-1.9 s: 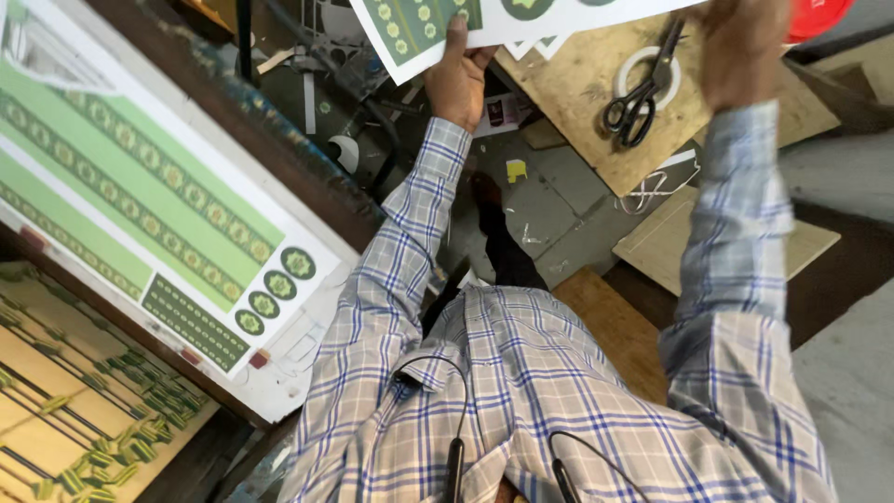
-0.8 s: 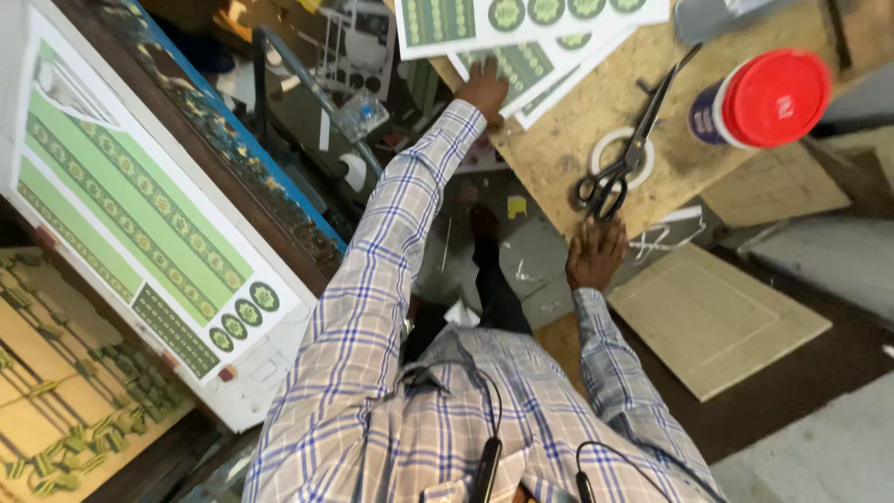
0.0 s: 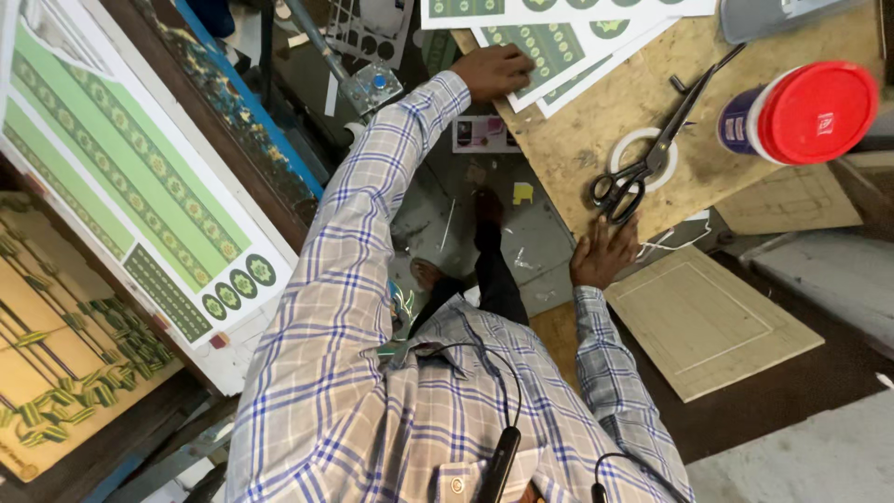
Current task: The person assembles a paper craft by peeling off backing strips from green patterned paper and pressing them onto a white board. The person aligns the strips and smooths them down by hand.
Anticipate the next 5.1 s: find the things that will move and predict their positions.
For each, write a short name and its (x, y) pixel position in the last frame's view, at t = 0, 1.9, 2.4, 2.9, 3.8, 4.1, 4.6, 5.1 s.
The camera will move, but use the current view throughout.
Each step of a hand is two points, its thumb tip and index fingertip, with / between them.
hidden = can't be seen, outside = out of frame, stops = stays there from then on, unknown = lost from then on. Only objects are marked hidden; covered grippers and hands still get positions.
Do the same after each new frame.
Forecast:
green patterned paper sheet: (559, 49) (577, 46) hidden hidden (215, 191) (202, 206) (192, 193) (178, 176)
right hand: (588, 232)/(605, 210) (579, 238)/(594, 217) (584, 232)/(603, 213) (578, 213)/(616, 190) (276, 101)/(259, 59) (345, 118)/(343, 78) (606, 237)/(610, 227) (696, 245)/(694, 241)

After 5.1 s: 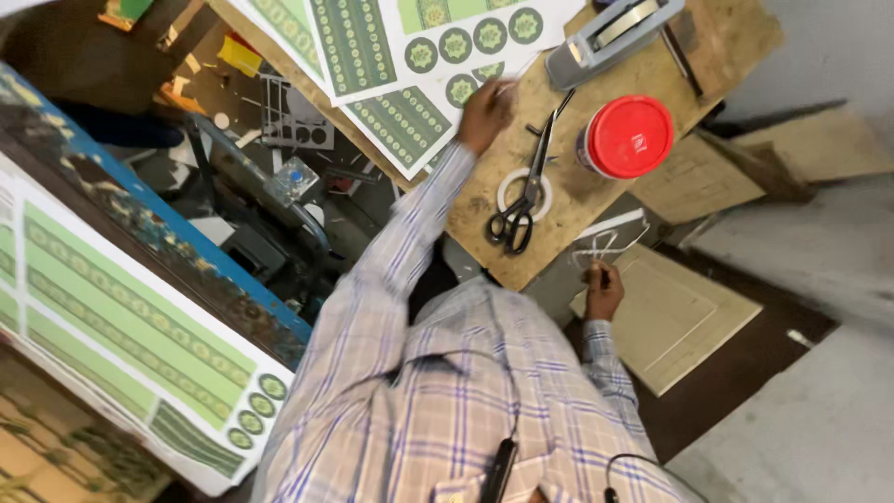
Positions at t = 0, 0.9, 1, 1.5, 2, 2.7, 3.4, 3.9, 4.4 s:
green patterned paper sheet: (126, 321) (126, 321) (126, 321) (126, 321) (126, 321) (126, 321) (170, 387) (215, 349) (237, 380)
left hand: (528, 80)/(532, 66) (571, 78)/(564, 72) (567, 82)/(562, 79) (539, 49)/(543, 44) (588, 58)/outside (507, 81)/(494, 21) (293, 370)/(241, 363) (336, 386)/(283, 386) (331, 397)/(268, 412)
right hand: (598, 257)/(597, 253) (604, 307)/(602, 305) (604, 302)/(602, 300) (595, 302)/(591, 300) (629, 276)/(625, 272) (551, 247)/(571, 227) (419, 216)/(418, 189) (217, 247)/(182, 216) (290, 267)/(298, 257)

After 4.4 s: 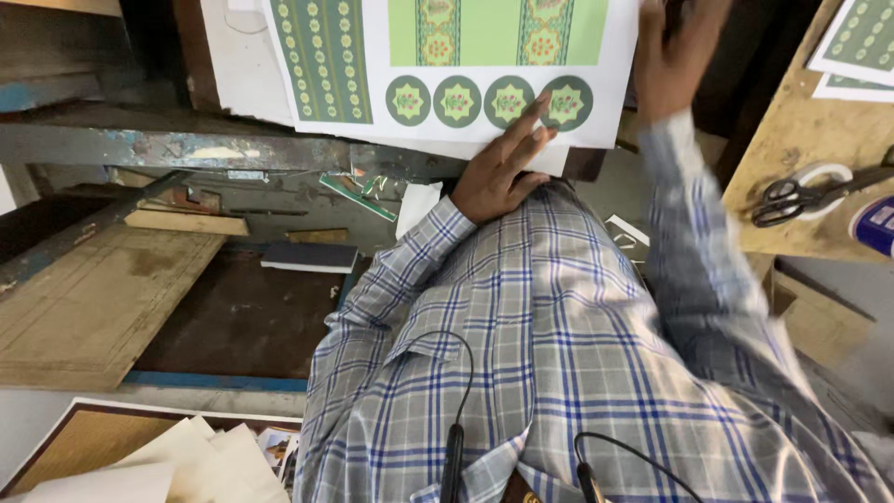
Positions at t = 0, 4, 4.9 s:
green patterned paper sheet: (454, 35) outside outside
right hand: (667, 3)/(682, 2) outside outside

